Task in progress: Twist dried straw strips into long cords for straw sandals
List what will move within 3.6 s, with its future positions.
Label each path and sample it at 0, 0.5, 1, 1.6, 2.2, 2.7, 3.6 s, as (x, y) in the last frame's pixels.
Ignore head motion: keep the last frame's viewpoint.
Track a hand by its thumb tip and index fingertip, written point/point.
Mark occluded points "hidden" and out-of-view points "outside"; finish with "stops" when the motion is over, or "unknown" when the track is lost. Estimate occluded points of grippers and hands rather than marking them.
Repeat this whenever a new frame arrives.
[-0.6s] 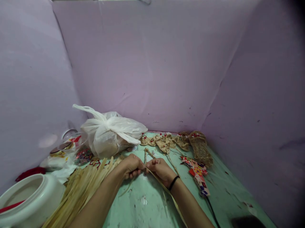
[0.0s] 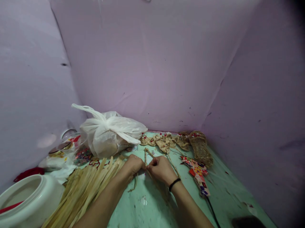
left hand: (144, 169)/(141, 165) (143, 167)/(141, 166) (144, 169)/(144, 169) (143, 170)/(145, 171) (148, 173)/(148, 173) (145, 169)/(147, 172) (145, 169)/(141, 169)

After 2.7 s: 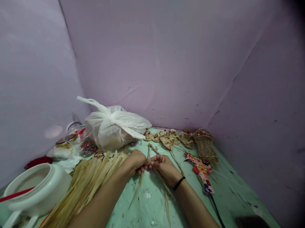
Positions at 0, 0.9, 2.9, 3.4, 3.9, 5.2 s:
dried straw strip: hidden hidden hidden (113, 170) (118, 151) (166, 182)
left hand: (149, 164)/(151, 167) (149, 164)/(145, 163) (150, 168)/(151, 170) unknown
right hand: (150, 165)/(150, 165) (153, 160)/(153, 162) (169, 166)/(167, 169) (119, 156)/(121, 160) (118, 129)/(123, 134) (156, 166)/(155, 170)

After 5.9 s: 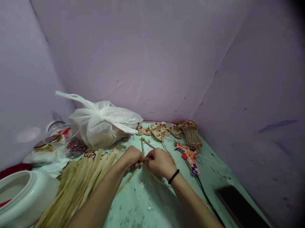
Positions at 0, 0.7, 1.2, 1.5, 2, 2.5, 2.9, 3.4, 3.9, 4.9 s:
dried straw strip: (157, 179) (127, 181) (129, 192) (125, 196) (125, 191) hidden hidden hidden hidden hidden
short dried straw strip: hidden hidden hidden hidden hidden hidden (163, 166) (185, 174) stops
left hand: (143, 160)/(143, 164) (145, 156)/(146, 159) (141, 161)/(141, 164) (145, 165)/(143, 164) (142, 153)/(143, 158) (144, 160)/(144, 160) (143, 158)/(141, 160) (144, 157)/(142, 159) (144, 161)/(143, 161) (142, 164)/(144, 166)
right hand: (149, 160)/(147, 164) (144, 155)/(147, 154) (146, 159)/(148, 159) (148, 160)/(148, 158) (147, 161)/(148, 160) (147, 160)/(146, 160) (175, 146)/(169, 140) (146, 158)/(147, 162) (146, 164)/(146, 166) (149, 163)/(149, 164)

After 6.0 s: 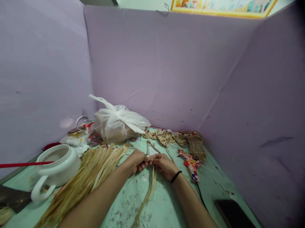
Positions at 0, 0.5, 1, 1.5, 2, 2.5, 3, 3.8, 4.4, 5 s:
left hand: (149, 163)/(150, 164) (152, 162)/(148, 160) (147, 159)/(144, 159) (144, 163)/(144, 167) (147, 157)/(148, 161) (146, 163)/(145, 162) (148, 160)/(144, 160) (151, 173)/(153, 171) unknown
right hand: (151, 163)/(151, 164) (155, 163)/(153, 166) (151, 154)/(152, 159) (149, 162)/(150, 164) (149, 159)/(151, 163) (151, 163)/(150, 165) (150, 156)/(150, 162) (149, 165)/(149, 165) (148, 163)/(148, 165) (146, 166)/(146, 170)

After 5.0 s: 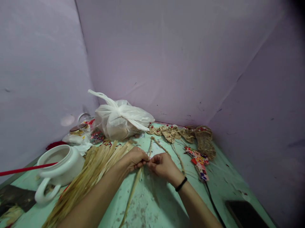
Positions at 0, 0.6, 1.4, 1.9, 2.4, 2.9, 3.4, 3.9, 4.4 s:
short dried straw strip: (190, 175) (190, 175) (190, 175) (190, 175) (190, 175) (169, 168) (123, 158) (127, 165) (127, 148)
left hand: (150, 161)/(147, 162) (147, 164)/(147, 166) (150, 167)/(151, 169) (149, 165)/(146, 165) stops
right hand: (150, 165)/(151, 169) (152, 164)/(154, 166) (150, 165)/(152, 167) (151, 169)/(151, 174) (169, 157)/(168, 160) (181, 169)/(177, 168) (140, 146)/(140, 143) (150, 166)/(150, 168) (151, 165)/(152, 167)

